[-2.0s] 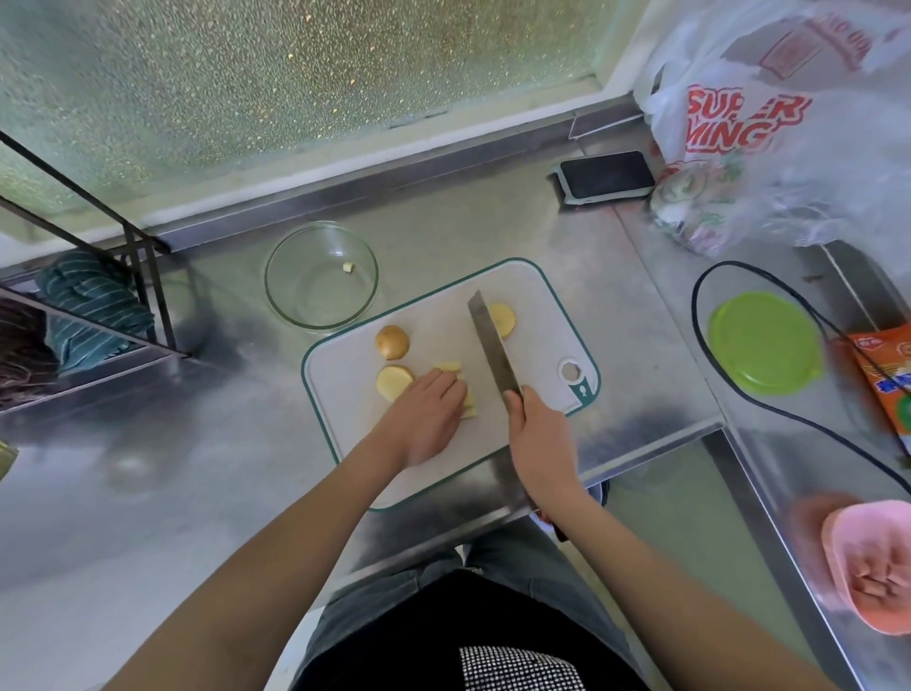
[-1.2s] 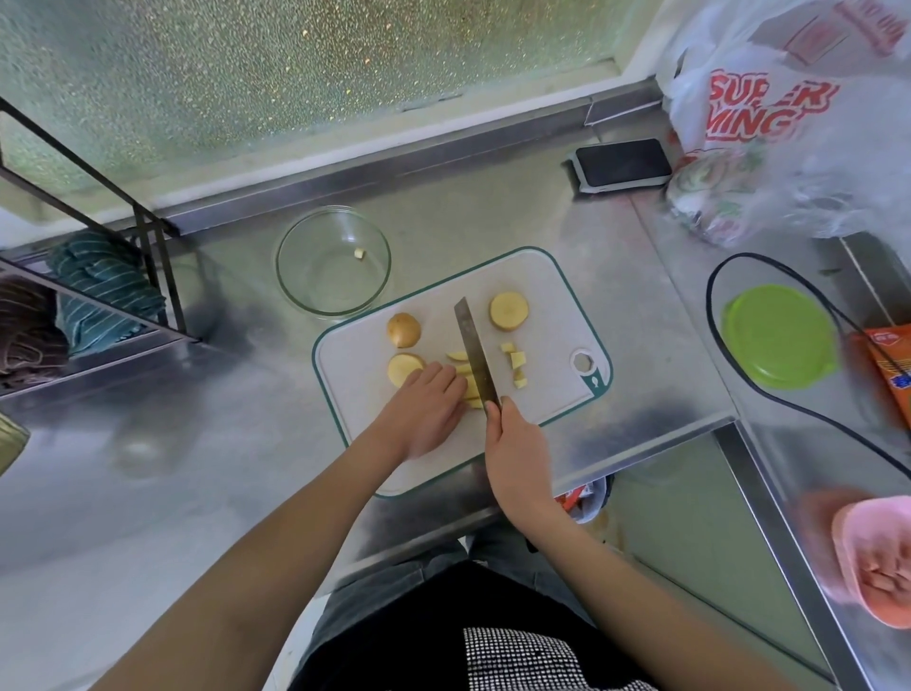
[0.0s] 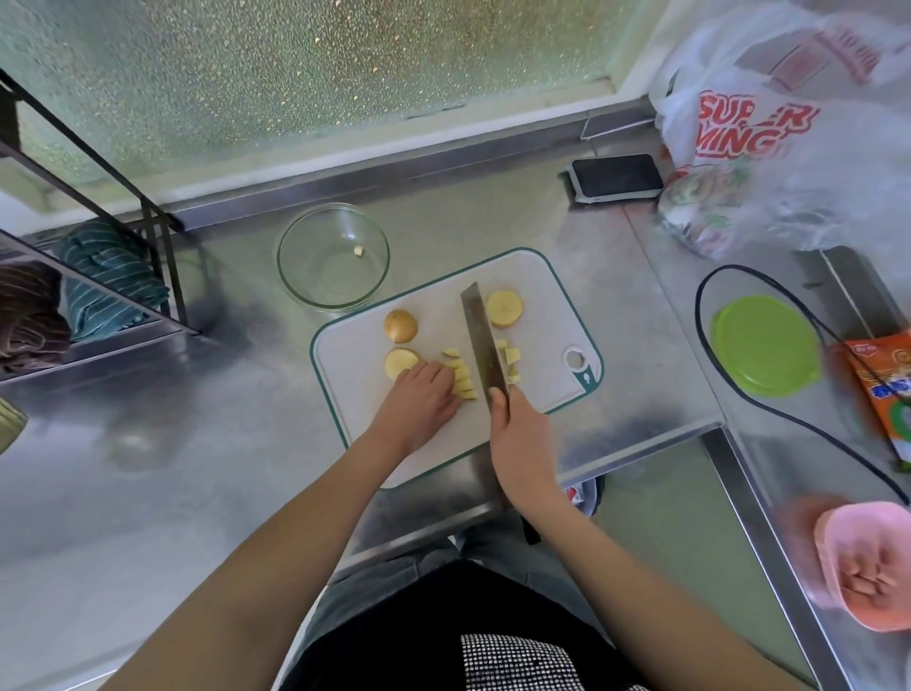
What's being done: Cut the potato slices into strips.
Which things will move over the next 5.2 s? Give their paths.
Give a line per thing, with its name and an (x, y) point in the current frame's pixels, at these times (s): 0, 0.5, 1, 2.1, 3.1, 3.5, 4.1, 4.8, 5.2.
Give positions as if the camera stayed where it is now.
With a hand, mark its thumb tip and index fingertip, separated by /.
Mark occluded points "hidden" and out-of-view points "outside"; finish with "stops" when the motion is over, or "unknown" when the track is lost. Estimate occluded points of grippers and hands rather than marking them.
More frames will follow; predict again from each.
cleaver knife with black handle: (490, 363) (464, 369) (468, 367) (505, 371) (546, 354) (529, 378) (520, 394) (483, 350) (478, 345)
bunch of potato strips and cubes: (464, 373) (484, 365) (484, 365) (468, 364) (491, 357) (487, 352) (479, 348) (456, 333) (448, 355)
left hand: (455, 399)/(443, 394) (436, 414)/(427, 408) (436, 410)/(426, 407) (450, 337)/(450, 331) (477, 383)/(452, 312) (453, 348)/(436, 318) (417, 396)/(383, 361) (394, 396)/(349, 373) (370, 397)/(327, 367)
right hand: (494, 389)/(496, 406) (470, 392)/(473, 407) (472, 382)/(476, 405) (512, 381)/(516, 408) (556, 375)/(558, 398) (549, 391)/(563, 392) (525, 392)/(538, 390) (498, 346)/(507, 346) (499, 347)/(508, 356)

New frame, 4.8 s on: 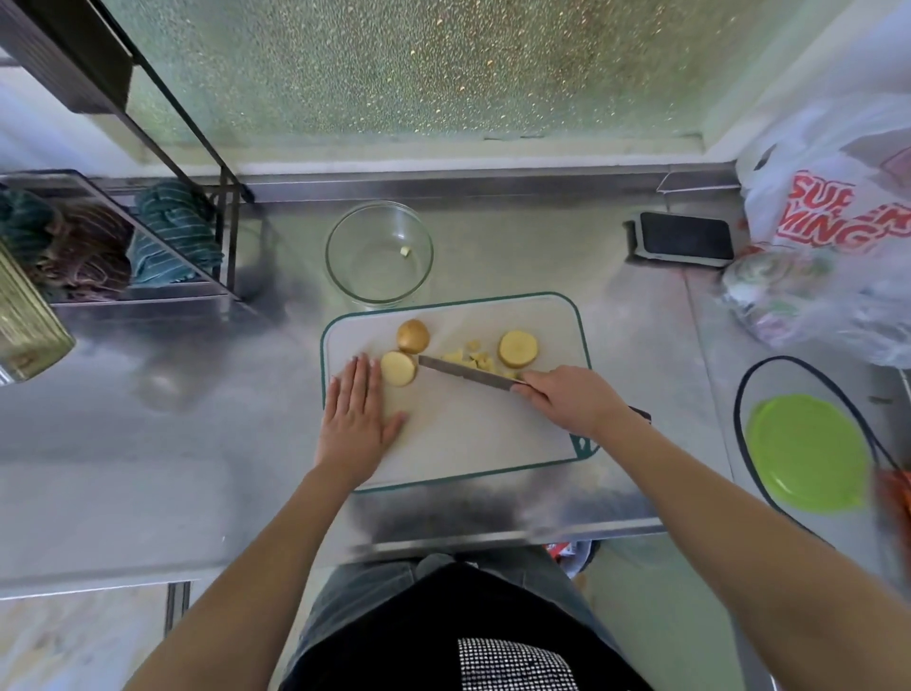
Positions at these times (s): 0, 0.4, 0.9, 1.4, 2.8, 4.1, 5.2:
cleaver knife with black handle: (501, 382) (497, 376) (554, 352) (552, 338) (499, 385) (439, 431) (453, 423)
bunch of potato strips and cubes: (474, 362) (452, 382) stops
round potato slice: (518, 348) (518, 348) (508, 354) (475, 344) (408, 454) hidden (420, 428)
round potato slice: (397, 368) (397, 368) (397, 368) (397, 368) (394, 481) hidden hidden
left hand: (403, 404)/(367, 370) (379, 400)/(348, 360) (510, 362)/(508, 332) (491, 347)/(483, 326) (437, 444)/(441, 409) (432, 442)/(429, 434) (428, 443)/(420, 436)
right hand: (516, 382)/(526, 384) (516, 384)/(524, 394) (565, 362)/(565, 391) (562, 346)/(555, 377) (510, 392)/(505, 424) (438, 451)/(455, 452) (457, 454)/(467, 457)

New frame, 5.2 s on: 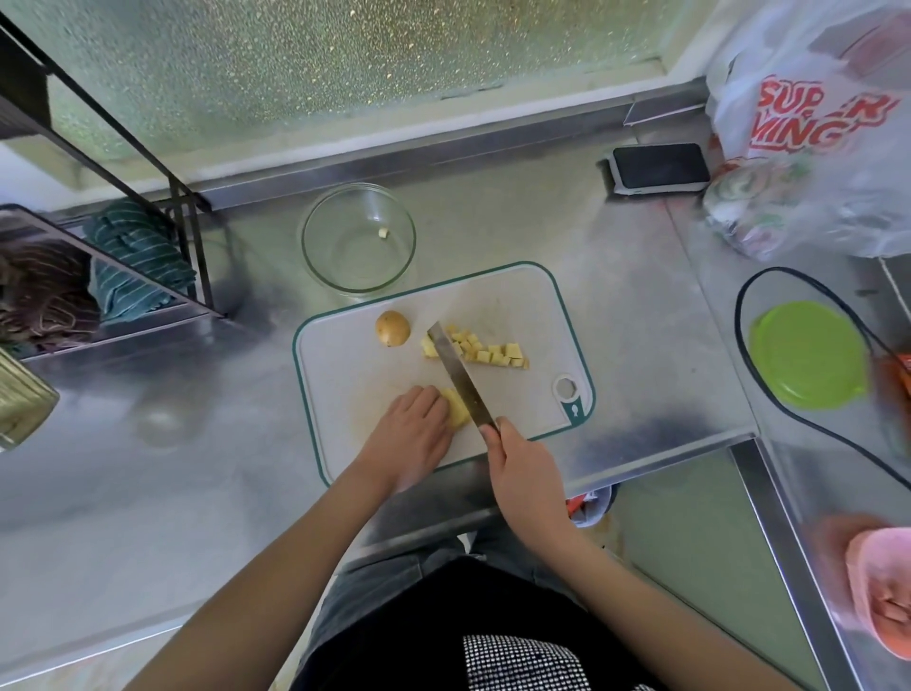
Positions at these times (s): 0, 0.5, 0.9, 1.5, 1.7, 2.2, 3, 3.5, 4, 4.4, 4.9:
cleaver knife with black handle: (471, 398) (460, 399) (453, 403) (467, 401) (460, 405) (449, 411) (443, 405) (444, 410) (472, 400) (472, 406) (480, 403)
round potato slice: (454, 407) (452, 411) (458, 406) (447, 412) (447, 410) (443, 414) (440, 415) (438, 417) (434, 414) (436, 406) (439, 396)
left hand: (450, 422)/(441, 417) (453, 424)/(443, 417) (447, 423)/(453, 410) (436, 429)/(433, 425) (431, 436)/(427, 430) (427, 444)/(423, 435) (422, 454)/(419, 439) (422, 451)/(421, 438) (427, 398)/(428, 397) (428, 384)/(446, 382) (441, 363)/(472, 360)
right hand: (483, 426)/(492, 428) (469, 425)/(479, 427) (462, 426)/(477, 426) (477, 417)/(485, 428) (469, 421)/(477, 430) (457, 430)/(472, 429) (451, 420)/(462, 420) (449, 428)/(465, 437) (476, 396)/(471, 422) (478, 394)/(474, 429) (487, 391)/(477, 426)

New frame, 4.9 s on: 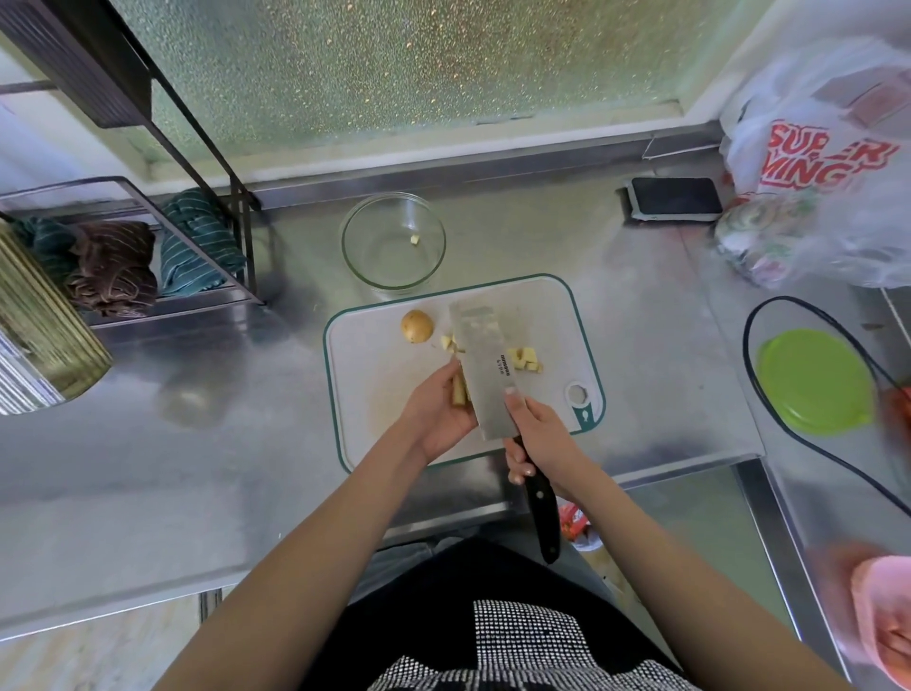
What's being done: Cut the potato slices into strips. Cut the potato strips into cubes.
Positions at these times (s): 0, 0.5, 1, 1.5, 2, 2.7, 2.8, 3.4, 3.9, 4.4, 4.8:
cleaver knife with black handle: (497, 396) (534, 397) (537, 401) (541, 410) (549, 398) (469, 398) (463, 399) (455, 401) (443, 392) (437, 397) (447, 392)
round potato slice: (458, 389) (441, 393) (468, 415) (490, 407) (488, 406) (426, 397) (429, 397) (436, 394) (430, 398) (435, 392) (428, 395)
left hand: (462, 358)/(491, 358) (431, 391)/(429, 376) (456, 424)/(467, 399) (480, 416)/(499, 380) (485, 402)/(484, 380) (423, 418)/(406, 381) (417, 417)/(411, 383) (428, 431)/(421, 384) (429, 418)/(421, 409) stops
right hand: (505, 385)/(493, 419) (547, 406)/(549, 428) (547, 413)/(547, 429) (554, 423)/(557, 442) (562, 414)/(557, 430) (481, 415)/(483, 432) (474, 416)/(476, 435) (461, 418)/(465, 432) (449, 413)/(455, 421) (441, 420)/(449, 418) (455, 407)/(464, 418)

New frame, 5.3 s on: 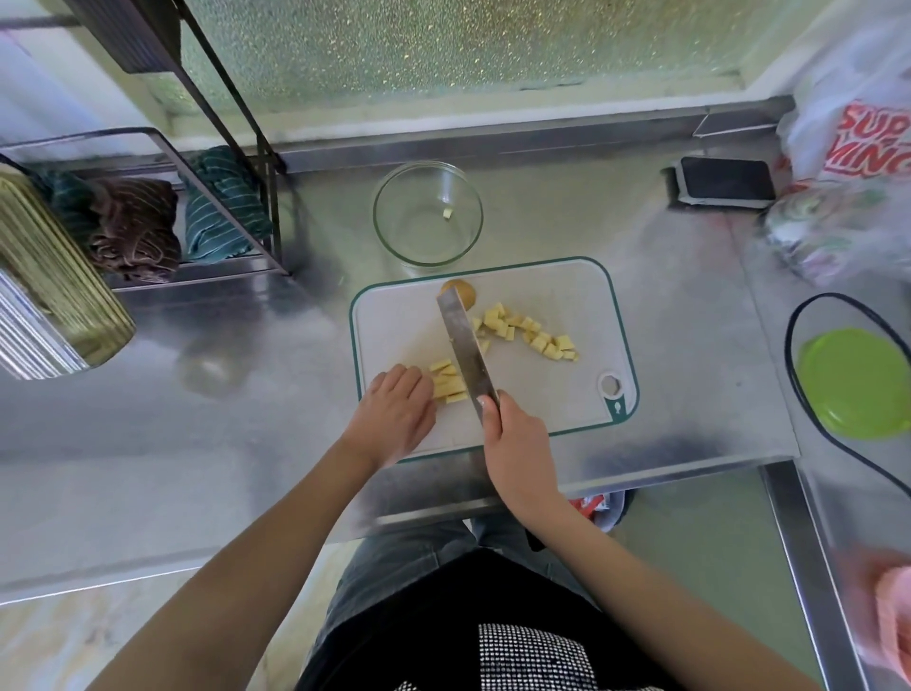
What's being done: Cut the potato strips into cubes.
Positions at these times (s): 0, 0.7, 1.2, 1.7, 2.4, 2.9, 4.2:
cleaver knife with black handle: (477, 378) (455, 380) (472, 386) (489, 371) (458, 374) (455, 375) (474, 376)
left hand: (434, 398)/(422, 393) (442, 392)/(434, 389) (431, 400)/(420, 389) (433, 394)/(427, 380) (420, 408)/(412, 398) (418, 408)/(413, 399) (456, 367)/(443, 361)
right hand: (482, 397)/(482, 406) (462, 405)/(470, 407) (477, 400)/(481, 415) (501, 395)/(504, 398) (468, 399)/(472, 410) (464, 401)/(469, 407) (483, 393)/(489, 404)

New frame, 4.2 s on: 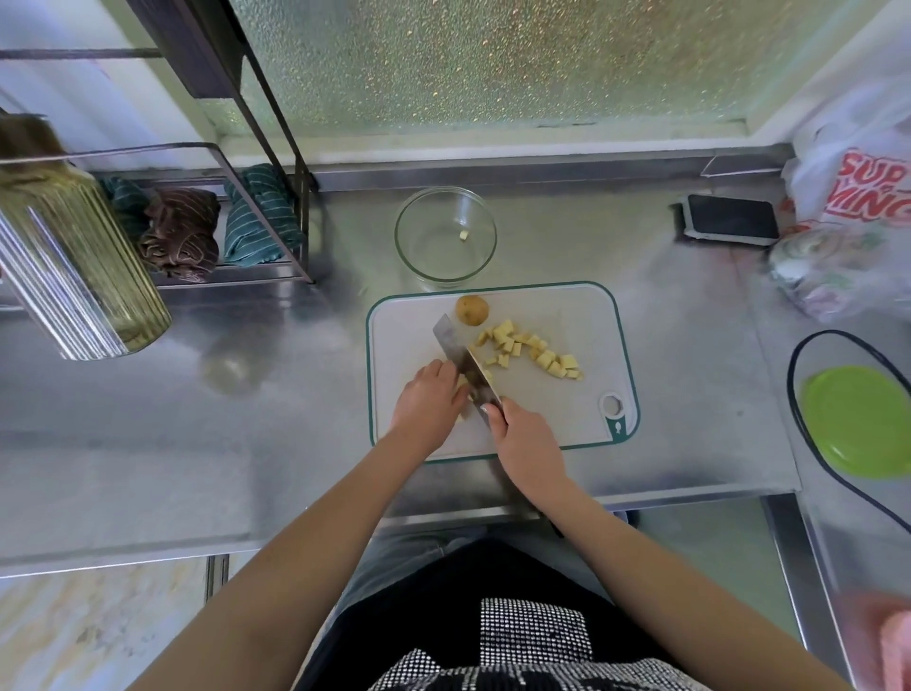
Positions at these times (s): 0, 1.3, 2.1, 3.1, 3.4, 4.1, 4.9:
cleaver knife with black handle: (480, 388) (486, 386) (489, 382) (533, 402) (556, 399) (575, 402) (522, 373)
round potato slice: (467, 390) (460, 395) (492, 376) (519, 387) (528, 378) (502, 381) (476, 384)
left hand: (463, 378)/(451, 372) (470, 404)/(457, 372) (460, 377)/(452, 372) (457, 381)/(449, 376) (553, 377)/(533, 326) (506, 320)/(517, 311) (469, 344)/(506, 356)
right hand: (487, 404)/(493, 416) (494, 400)/(495, 418) (501, 401)/(508, 405) (556, 416)/(544, 382) (562, 424)/(572, 385) (581, 428)/(605, 388) (533, 361)/(508, 381)

